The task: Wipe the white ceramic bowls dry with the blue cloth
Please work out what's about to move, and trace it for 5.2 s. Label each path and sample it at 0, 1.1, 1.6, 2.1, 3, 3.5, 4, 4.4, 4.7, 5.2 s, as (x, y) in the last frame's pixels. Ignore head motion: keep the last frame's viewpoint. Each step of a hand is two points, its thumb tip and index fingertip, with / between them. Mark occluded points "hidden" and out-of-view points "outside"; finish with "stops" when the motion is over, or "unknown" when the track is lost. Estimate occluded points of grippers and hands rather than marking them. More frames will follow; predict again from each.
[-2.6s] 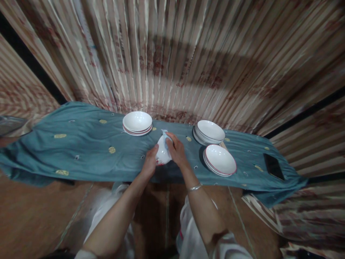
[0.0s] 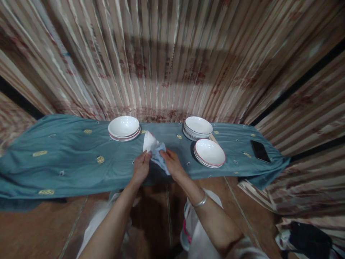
white bowl with red flower pattern: (150, 143) (152, 155) (146, 151) (149, 149) (162, 150) (167, 154) (163, 153) stops
light blue cloth: (160, 157) (160, 143) (161, 155) (167, 148) (172, 148) (181, 161) (175, 153) (171, 147) (172, 148) (162, 145)
left hand: (152, 153)/(154, 157) (146, 147)/(149, 153) (142, 146)/(145, 149) (146, 148)/(150, 151) (161, 155)/(162, 159) (171, 169)/(174, 166) (159, 159)/(144, 149) (158, 161)/(153, 153) (159, 163)/(152, 151) (159, 165)/(153, 151)
right hand: (158, 151)/(155, 154) (161, 142)/(156, 143) (162, 153)/(159, 150) (167, 145)/(163, 145) (176, 144)/(170, 146) (180, 152)/(174, 146) (176, 149)/(174, 144) (172, 147)/(172, 140) (176, 152)/(175, 148) (167, 143)/(164, 142)

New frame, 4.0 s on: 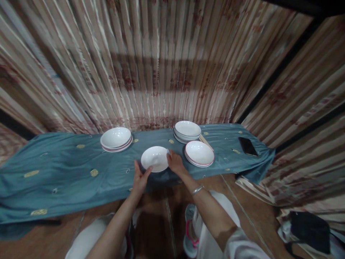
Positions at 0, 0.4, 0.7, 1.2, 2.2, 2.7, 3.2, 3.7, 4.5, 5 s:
white bowl with red flower pattern: (156, 159) (155, 159) (155, 160) (153, 161) (156, 158) (156, 159) (157, 154) (188, 144) (202, 150) (200, 149)
light blue cloth: (167, 158) (163, 153) (163, 153) (154, 151) (158, 169) (172, 161) (179, 167) (213, 157) (222, 160) (219, 161)
left hand: (151, 166)/(138, 158) (151, 168)/(146, 160) (151, 169)/(145, 159) (152, 171)/(146, 159) (152, 169)/(148, 159) (151, 168)/(146, 159) (151, 164)/(145, 154) (183, 159)/(173, 144) (196, 162)/(188, 148) (197, 162)/(184, 148)
right hand: (168, 154)/(166, 149) (163, 152)/(164, 146) (168, 157)/(167, 153) (159, 149)/(157, 148) (163, 169)/(158, 169) (175, 158)/(171, 156) (176, 161)/(170, 153) (211, 150)/(203, 144) (221, 156)/(213, 151) (218, 155)/(209, 151)

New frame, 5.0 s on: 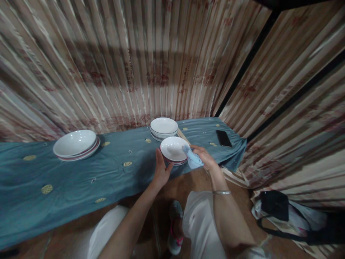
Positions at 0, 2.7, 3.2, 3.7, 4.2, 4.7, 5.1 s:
light blue cloth: (193, 158) (96, 154) (94, 160) (121, 180) (125, 158) (115, 172) (115, 170)
white ceramic bowl: (75, 143) (71, 147) (65, 148) (101, 168) (118, 171) stops
right hand: (192, 153)/(184, 149) (91, 145)/(90, 142) (90, 149)/(89, 142) (117, 169)/(117, 162) (127, 159)/(129, 148) (126, 170)/(117, 166) (122, 172)/(114, 172)

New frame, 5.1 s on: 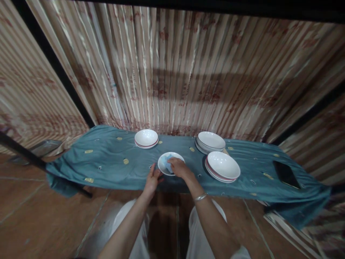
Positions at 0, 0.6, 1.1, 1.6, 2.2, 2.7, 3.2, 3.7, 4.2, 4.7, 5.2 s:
light blue cloth: (168, 163) (166, 159) (177, 156) (174, 164) (170, 153) (165, 160) (177, 152) (168, 160) (177, 164) (173, 160) (176, 170)
white ceramic bowl: (171, 163) (172, 162) (171, 162) (174, 163) (178, 164) stops
left hand: (160, 169)/(155, 163) (162, 166)/(161, 162) (163, 166)/(161, 162) (165, 166)/(163, 160) (170, 166)/(166, 159) (169, 167)/(165, 160) (172, 167)/(169, 158) stops
right hand: (172, 166)/(166, 164) (165, 165)/(160, 160) (178, 160)/(176, 161) (176, 169)/(174, 173) (172, 159)/(170, 151) (167, 162)/(165, 159) (177, 157)/(177, 151) (170, 160)/(167, 159) (179, 168)/(176, 169) (172, 163)/(169, 159) (175, 172)/(173, 171)

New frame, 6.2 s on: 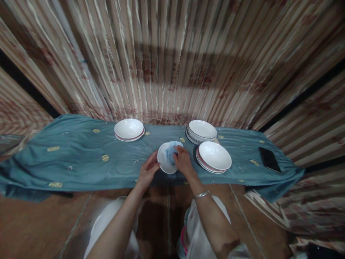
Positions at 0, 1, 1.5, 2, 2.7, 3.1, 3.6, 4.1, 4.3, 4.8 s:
light blue cloth: (172, 151) (168, 150) (172, 154) (162, 148) (161, 154) (160, 160) (162, 165) (168, 158) (163, 160) (165, 154)
right hand: (175, 154)/(173, 147) (172, 146)/(169, 143) (177, 150)/(176, 148) (165, 148)/(161, 144) (163, 153)/(161, 150) (158, 159)/(158, 157) (162, 167)/(160, 168) (167, 167)/(162, 167) (163, 166)/(156, 166) (166, 162)/(160, 155)

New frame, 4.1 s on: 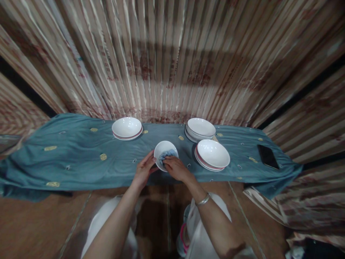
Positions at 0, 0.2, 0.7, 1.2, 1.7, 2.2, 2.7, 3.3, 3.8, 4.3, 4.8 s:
light blue cloth: (167, 156) (161, 159) (164, 152) (161, 162) (156, 157) (157, 146) (168, 147) (174, 158) (165, 151) (171, 157) (170, 170)
right hand: (165, 165)/(161, 166) (162, 165)/(154, 165) (164, 160)/(159, 154) (164, 166)/(156, 164) (157, 159)/(152, 150) (160, 150)/(156, 141) (172, 147)/(169, 141) (180, 157)/(178, 152) (165, 152)/(163, 152) (173, 157)/(170, 158) (170, 167)/(164, 168)

